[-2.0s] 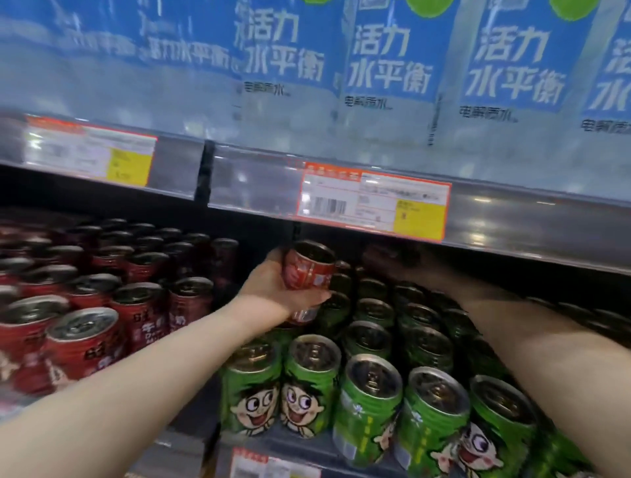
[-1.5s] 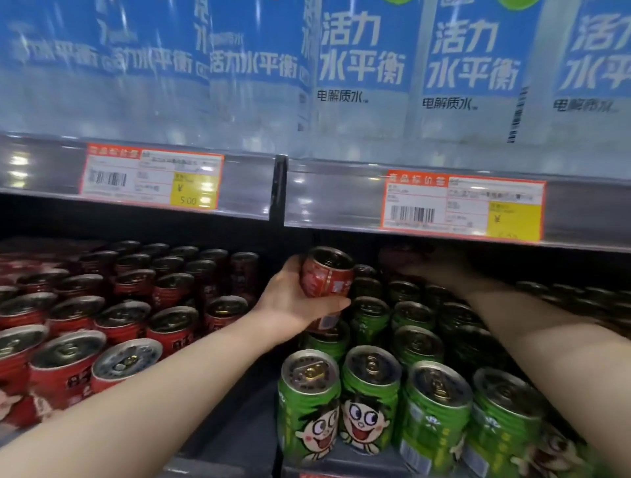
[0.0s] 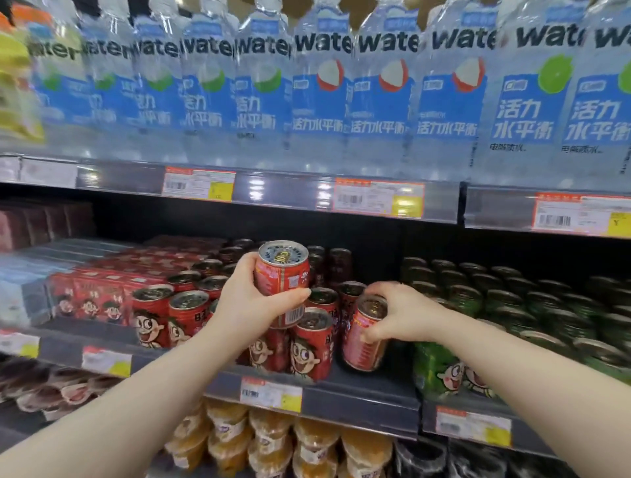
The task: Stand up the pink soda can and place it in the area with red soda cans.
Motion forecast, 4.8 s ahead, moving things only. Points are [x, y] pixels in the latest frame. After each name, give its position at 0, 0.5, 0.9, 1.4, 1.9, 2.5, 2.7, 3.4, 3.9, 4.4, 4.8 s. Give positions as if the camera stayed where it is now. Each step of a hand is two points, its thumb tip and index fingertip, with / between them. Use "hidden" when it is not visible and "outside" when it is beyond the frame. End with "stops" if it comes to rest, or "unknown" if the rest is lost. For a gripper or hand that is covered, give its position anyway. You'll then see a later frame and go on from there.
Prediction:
red and pink cartoon can: [282, 282] [287, 278] [318, 263] [323, 260] [327, 274] [331, 280] stops
red and pink cartoon can: [366, 333] [354, 343] [354, 343] [354, 343] [354, 343] [354, 343] [354, 343] [354, 343] [358, 352] stops
left hand: [309, 291]/[280, 254] [309, 290]/[285, 257] [329, 275]/[308, 242] [303, 293]/[289, 271] [305, 300]/[286, 296] [298, 290]/[285, 295] [292, 288]/[283, 299] [291, 288]/[283, 300] [290, 289]/[283, 298] [290, 289]/[286, 291] [291, 289]/[286, 290]
right hand: [358, 337]/[358, 289] [350, 275]/[355, 268] [307, 259]/[305, 239] [312, 252]/[318, 238] [314, 282]/[324, 260] [332, 289]/[343, 282] [338, 295]/[346, 297] [335, 292]/[333, 277] [350, 351]/[336, 309] [338, 349]/[345, 309] [342, 348]/[344, 307]

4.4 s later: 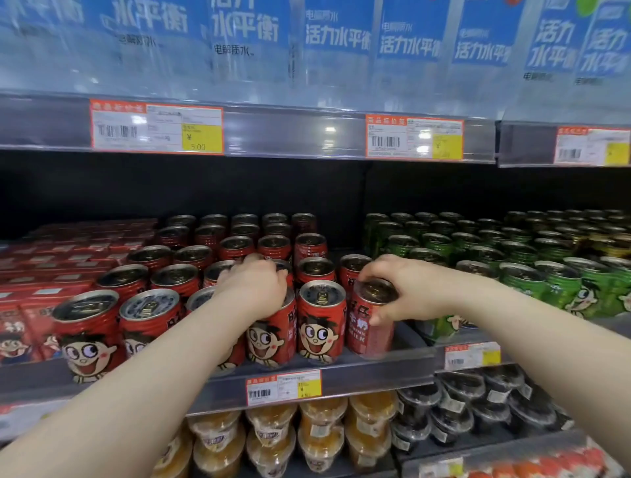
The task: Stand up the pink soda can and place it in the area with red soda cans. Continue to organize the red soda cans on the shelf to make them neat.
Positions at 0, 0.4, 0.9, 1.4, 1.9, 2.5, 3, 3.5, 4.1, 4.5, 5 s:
left hand: [282, 264]/[270, 268] [282, 264]/[270, 267] [283, 263]/[269, 265] [249, 236]/[254, 233] [218, 333]/[219, 276] [285, 284]/[267, 248] [286, 283]/[268, 258] [286, 283]/[266, 258] [205, 277]/[180, 260] [204, 280]/[179, 270] [205, 279]/[180, 267]
right hand: [362, 318]/[351, 274] [366, 316]/[350, 273] [371, 319]/[350, 271] [311, 312]/[304, 262] [258, 331]/[245, 280] [334, 266]/[342, 252] [311, 245]/[316, 233] [304, 256]/[300, 237] [270, 261]/[263, 238] [228, 254]/[230, 234] [235, 253]/[228, 246]

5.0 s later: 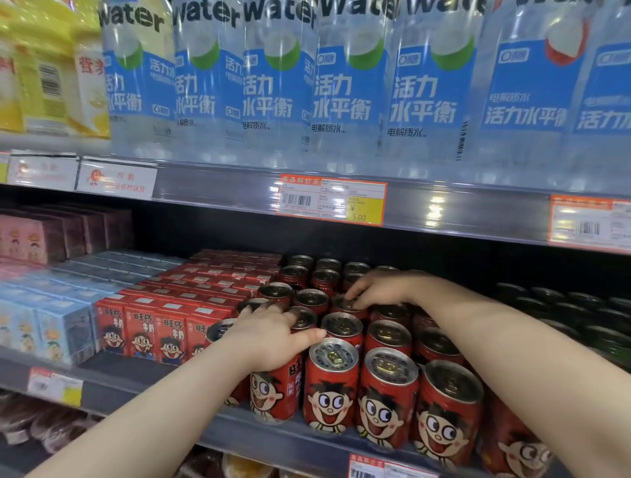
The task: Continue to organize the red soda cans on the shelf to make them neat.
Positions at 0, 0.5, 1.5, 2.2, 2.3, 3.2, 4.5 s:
red and pink cartoon can: [518, 443] [518, 443] [518, 443] [513, 437] [511, 436] [489, 441] [492, 412]
left hand: [324, 330]/[299, 310] [323, 328]/[298, 311] [335, 402]/[356, 321] [415, 411]/[413, 325] [438, 411]/[436, 328] [338, 381]/[326, 299] [442, 419]/[446, 334]
right hand: [349, 305]/[341, 296] [323, 302]/[314, 295] [374, 422]/[359, 330] [491, 447]/[472, 342] [485, 457]/[469, 342] [385, 390]/[392, 316] [471, 422]/[474, 351]

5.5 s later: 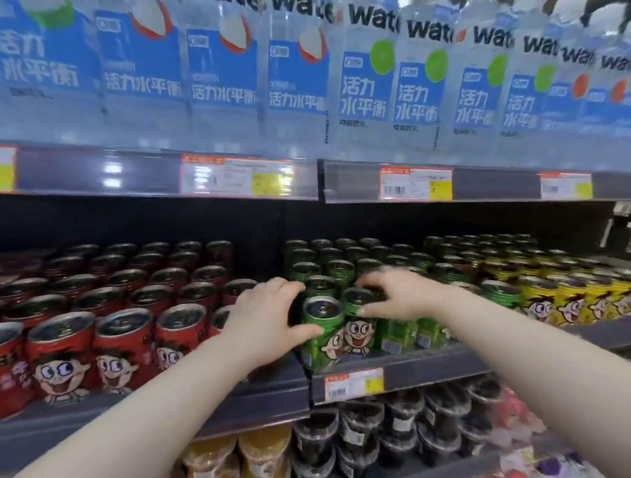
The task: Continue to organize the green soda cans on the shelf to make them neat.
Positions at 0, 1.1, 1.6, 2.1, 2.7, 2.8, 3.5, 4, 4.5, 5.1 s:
green cartoon can: [396, 330] [407, 322] stops
green cartoon can: [432, 332] [432, 332] [432, 332] [432, 332] [436, 317] stops
left hand: [324, 325]/[306, 278] [392, 319]/[361, 271] [385, 323]/[370, 283] [386, 324]/[370, 283] [426, 319]/[399, 278] [428, 318]/[398, 278] [451, 304]/[428, 273] [349, 291]/[321, 280] [337, 296]/[313, 277] [359, 280]/[350, 274]
right hand: [355, 312]/[355, 281] [409, 325]/[378, 283] [395, 326]/[388, 285] [395, 320]/[387, 281] [436, 317]/[418, 285] [444, 295]/[423, 271] [458, 292]/[438, 274] [375, 284]/[366, 264] [345, 290]/[341, 271] [400, 283]/[396, 265]

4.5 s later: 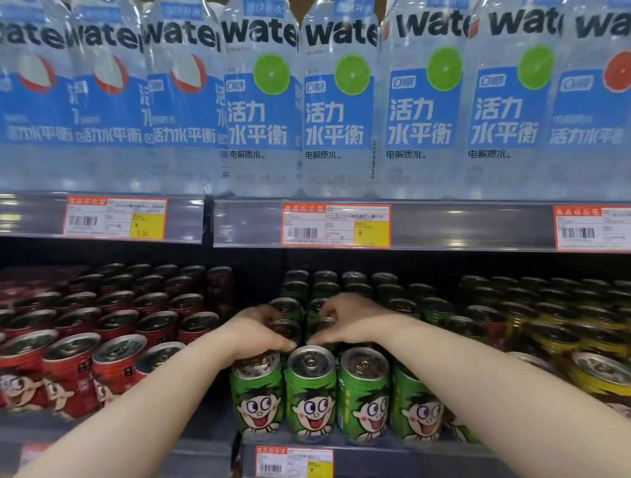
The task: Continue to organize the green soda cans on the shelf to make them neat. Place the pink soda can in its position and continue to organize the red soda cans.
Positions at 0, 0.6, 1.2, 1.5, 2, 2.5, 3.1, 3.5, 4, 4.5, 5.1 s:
red and pink cartoon can: [486, 323] [486, 323] [486, 323] [486, 323] [486, 323] [486, 323] [486, 323] [491, 336] [525, 374] [416, 304] [190, 312]
green cartoon can: [539, 411] [539, 411] [539, 411] [539, 411] [539, 411] [550, 369] [463, 332] [464, 337] [464, 337] [464, 337] hidden
left hand: [296, 345]/[282, 318] [327, 330]/[326, 319] [353, 322]/[342, 310] [362, 337]/[356, 320] [371, 341]/[355, 324] [384, 347]/[374, 327] [381, 345]/[373, 325] [380, 345]/[372, 327] [383, 343]/[371, 327] [289, 316]/[290, 311] [150, 394]/[149, 331]
right hand: [304, 341]/[316, 314] [381, 340]/[390, 313] [449, 324]/[463, 313] [445, 333]/[456, 323] [417, 323]/[416, 304] [536, 373]/[500, 319] [449, 352]/[438, 324] [493, 346]/[465, 295] [526, 382]/[492, 321] [398, 314]/[400, 266] [177, 317]/[212, 256]

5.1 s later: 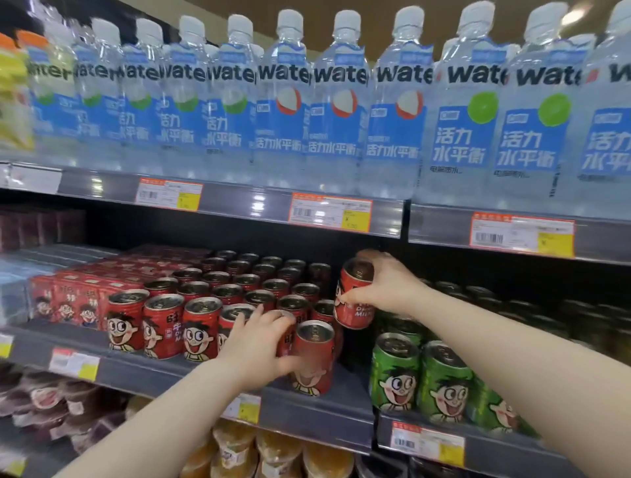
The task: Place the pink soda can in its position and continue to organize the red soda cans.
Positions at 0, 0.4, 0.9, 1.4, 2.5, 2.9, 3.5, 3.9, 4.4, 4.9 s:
red and pink cartoon can: [313, 357] [314, 351] [323, 340] hidden [316, 313] [326, 306] [324, 312] stops
red and pink cartoon can: [356, 294] [361, 286] [358, 294] [288, 333] [308, 353] [315, 354] [311, 356] [309, 354] [304, 354] [309, 332]
left hand: [310, 358]/[296, 308] [311, 353]/[321, 313] [320, 339]/[324, 308] [273, 356]/[289, 304] [277, 348]/[292, 301] [276, 348]/[291, 301] [278, 347]/[291, 301] [275, 357]/[293, 311] [275, 352]/[283, 312] [410, 367]/[404, 315]
right hand: [337, 297]/[353, 251] [342, 291]/[350, 245] [338, 305]/[341, 257] [301, 349]/[298, 297] [294, 349]/[333, 309] [311, 288]/[343, 288] [285, 307]/[316, 294] [298, 354]/[314, 311] [296, 354]/[315, 316] [498, 338]/[493, 325]

